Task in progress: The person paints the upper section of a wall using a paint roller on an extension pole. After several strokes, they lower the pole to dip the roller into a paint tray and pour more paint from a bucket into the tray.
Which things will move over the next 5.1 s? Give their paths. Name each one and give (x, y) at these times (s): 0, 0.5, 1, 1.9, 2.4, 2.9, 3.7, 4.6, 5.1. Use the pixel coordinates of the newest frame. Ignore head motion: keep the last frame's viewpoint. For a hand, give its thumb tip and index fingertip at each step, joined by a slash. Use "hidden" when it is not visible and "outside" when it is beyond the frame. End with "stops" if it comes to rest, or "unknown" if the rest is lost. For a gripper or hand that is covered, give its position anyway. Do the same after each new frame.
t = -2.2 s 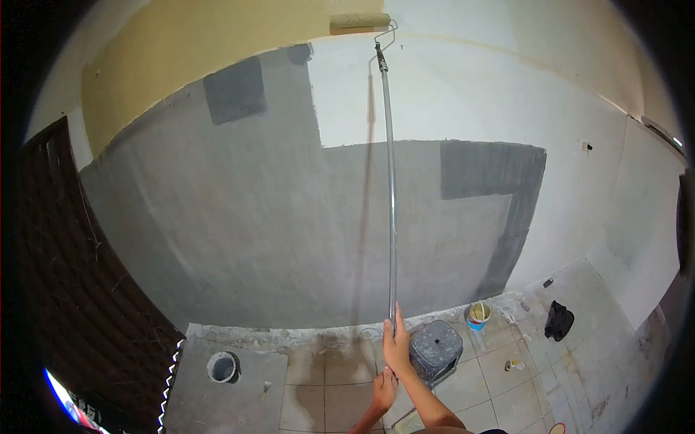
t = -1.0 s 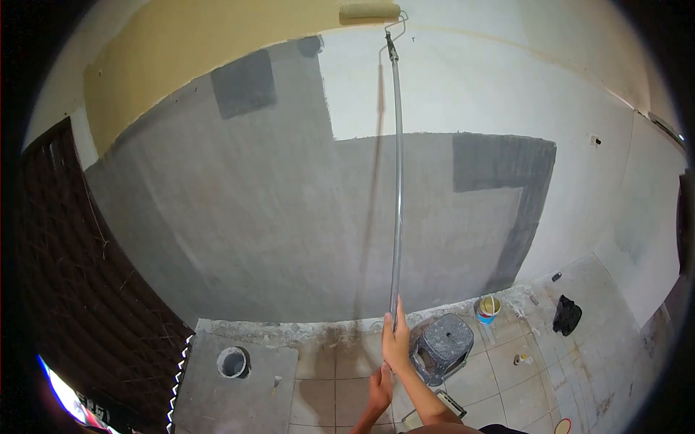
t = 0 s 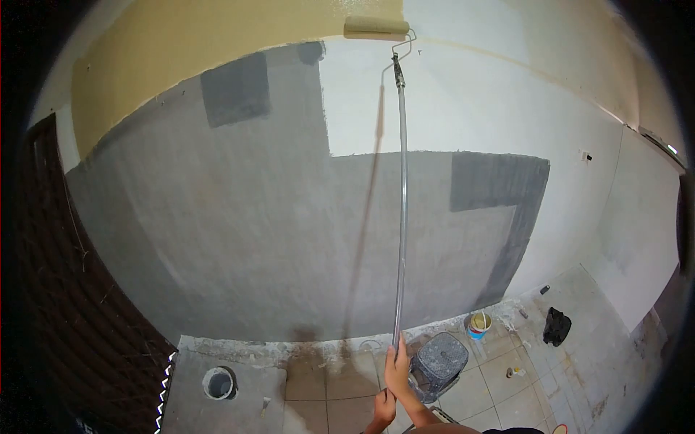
paint roller on extension pole: (404, 190) (407, 194) (408, 199) (409, 199) (407, 202) (407, 203) (408, 193) (423, 203) (438, 206)
left hand: (388, 387)/(393, 396) (394, 387)/(400, 397) (397, 390)/(403, 401) (396, 392)/(403, 403) (393, 394)/(399, 405) (390, 397)/(397, 408) (390, 390)/(397, 402) (422, 390)/(433, 403) (439, 389)/(449, 400)
right hand: (392, 347)/(400, 331) (399, 347)/(407, 330) (402, 351)/(408, 337) (402, 351)/(408, 336) (398, 355)/(404, 340) (396, 358)/(403, 341) (394, 349)/(403, 330) (424, 354)/(433, 335) (443, 353)/(450, 335)

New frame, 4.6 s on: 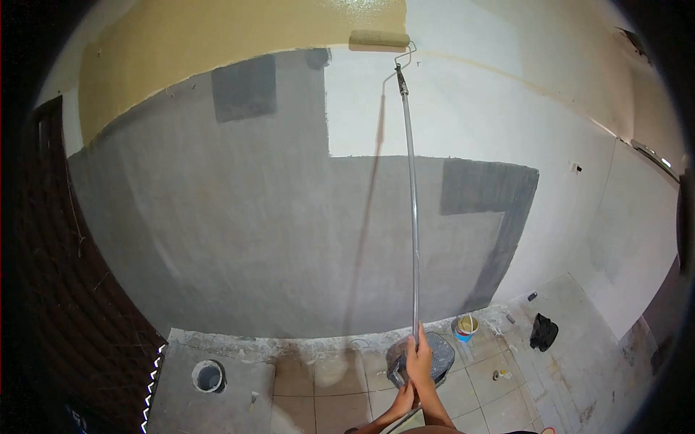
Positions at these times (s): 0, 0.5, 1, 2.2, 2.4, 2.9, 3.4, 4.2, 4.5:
paint roller on extension pole: (414, 201) (428, 204) (416, 196) (390, 210) (387, 197) (350, 126) (370, 193) (407, 110) (433, 104)
left hand: (410, 378)/(420, 391) (426, 377)/(436, 389) (408, 369)/(416, 388) (379, 379)/(385, 395) (372, 372)/(379, 390) (320, 266)/(328, 294) (345, 364)/(348, 384) (394, 237)/(398, 269) (421, 219)/(424, 255)
right hand: (412, 338)/(420, 321) (430, 337)/(437, 322) (421, 340)/(415, 330) (417, 375)/(413, 363) (412, 372)/(409, 362) (376, 367)/(375, 357) (382, 371)/(382, 358) (420, 382)/(417, 371) (437, 385)/(431, 375)

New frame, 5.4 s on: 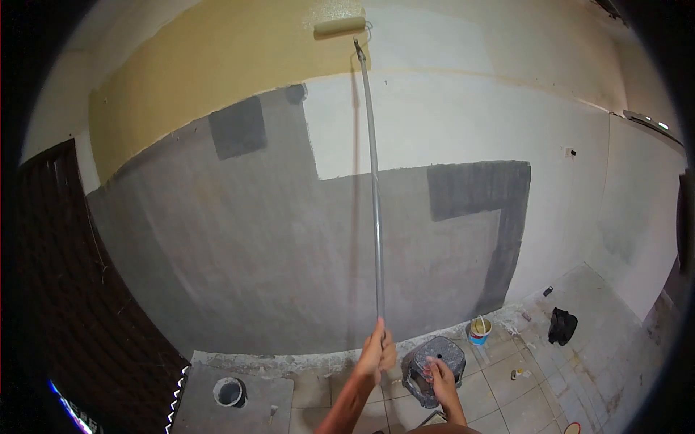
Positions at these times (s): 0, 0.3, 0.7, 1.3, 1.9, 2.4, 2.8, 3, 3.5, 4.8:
paint roller on extension pole: (376, 190) (347, 119) (333, 100) (339, 176) (285, 137) (303, 160) (316, 219) (315, 227) (307, 229) outside
left hand: (377, 320)/(383, 345) (349, 209)/(355, 240) (326, 172)/(333, 198) (329, 309)/(334, 335) (262, 234)/(266, 261) (299, 261)/(300, 289) (318, 353)/(312, 371) (319, 369)/(315, 384) (314, 368)/(310, 381) outside
right hand: (432, 365)/(427, 360) (430, 354)/(425, 348) (421, 356)/(416, 351) (412, 365)/(407, 361) (400, 377)/(395, 372) (390, 380)/(387, 372) (310, 290)/(308, 281) (304, 270)/(307, 274) (284, 267)/(290, 278) outside

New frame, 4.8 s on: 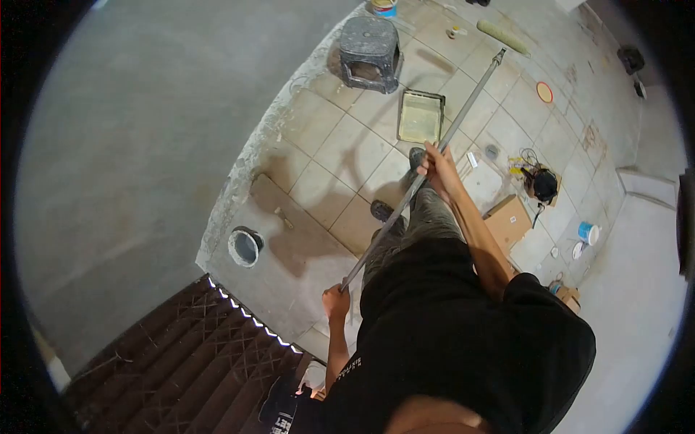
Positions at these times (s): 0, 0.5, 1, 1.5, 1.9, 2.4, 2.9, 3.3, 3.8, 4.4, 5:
paint roller on extension pole: (437, 152) (436, 167) (402, 218) (408, 225) (421, 214) (426, 231) (428, 227) (429, 232) (432, 235) (432, 229) (419, 232)
left hand: (346, 279)/(342, 292) (347, 307)/(342, 315) (356, 330)/(350, 338) (384, 329)/(376, 340) (406, 315)/(399, 326) (416, 336)/(414, 344) (422, 332)/(418, 338) (428, 335)/(427, 343) (434, 337)/(431, 345) (433, 318)/(427, 328) (421, 230)/(422, 241)
right hand: (426, 143)/(434, 148) (427, 164)/(432, 169) (402, 191)/(407, 196) (410, 196)/(413, 203) (420, 184)/(416, 189) (421, 214)/(417, 217) (422, 209)/(421, 213) (424, 213)/(422, 218) (426, 218)/(425, 223) (426, 206)/(424, 209) (417, 204)/(416, 210)

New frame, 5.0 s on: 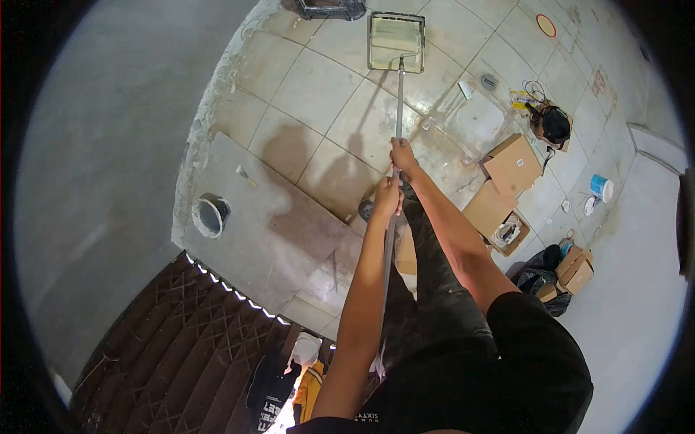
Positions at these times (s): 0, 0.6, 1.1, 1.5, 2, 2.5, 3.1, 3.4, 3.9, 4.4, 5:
paint roller on extension pole: (395, 174) (391, 204) (413, 205) (404, 203) (408, 201) (388, 213) (359, 201) (358, 176) (371, 186) (391, 151) (391, 136)
left hand: (395, 170)/(399, 186) (390, 210)/(395, 219) (409, 219)/(420, 226) (401, 205)/(409, 218) (403, 201)/(412, 215) (385, 221)/(388, 233) (352, 221)/(353, 225) (354, 178)/(354, 188) (363, 213)/(361, 222) (386, 173)/(388, 185) (375, 196)/(382, 217)
right hand: (391, 136)/(391, 145) (389, 173)/(395, 175) (406, 181)/(411, 181) (397, 167)/(402, 168) (399, 163)/(403, 165) (385, 185)/(389, 187) (360, 183)/(364, 186) (364, 142)/(368, 148) (366, 177)/(369, 181) (388, 139)/(393, 142) (386, 136)/(382, 144)

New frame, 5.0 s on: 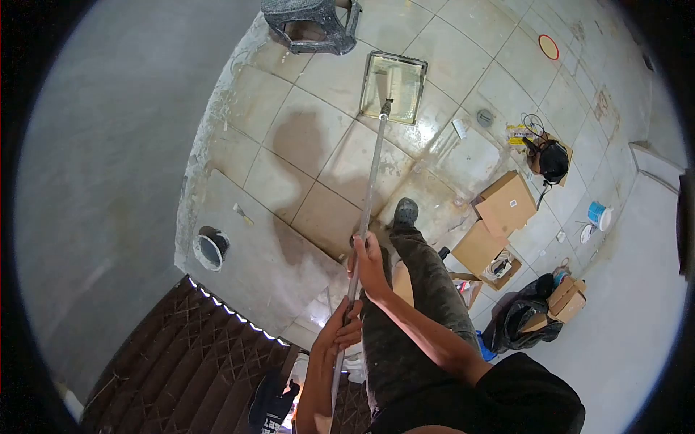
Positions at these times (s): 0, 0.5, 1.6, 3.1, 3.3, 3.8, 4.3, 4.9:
paint roller on extension pole: (362, 237) (359, 257) (353, 279) (387, 175) (398, 169) (475, 5) hidden hidden
left hand: (345, 296)/(349, 317) (356, 295)/(360, 307) (350, 296)/(352, 310) (374, 263)/(365, 270) (362, 301)/(353, 309) (404, 113)/(385, 135) outside unknown
right hand: (357, 238)/(354, 242) (356, 252)/(365, 251) (353, 253)/(360, 253) (370, 192)/(372, 195) (362, 221)/(369, 224) (435, 32)/(435, 41) unknown

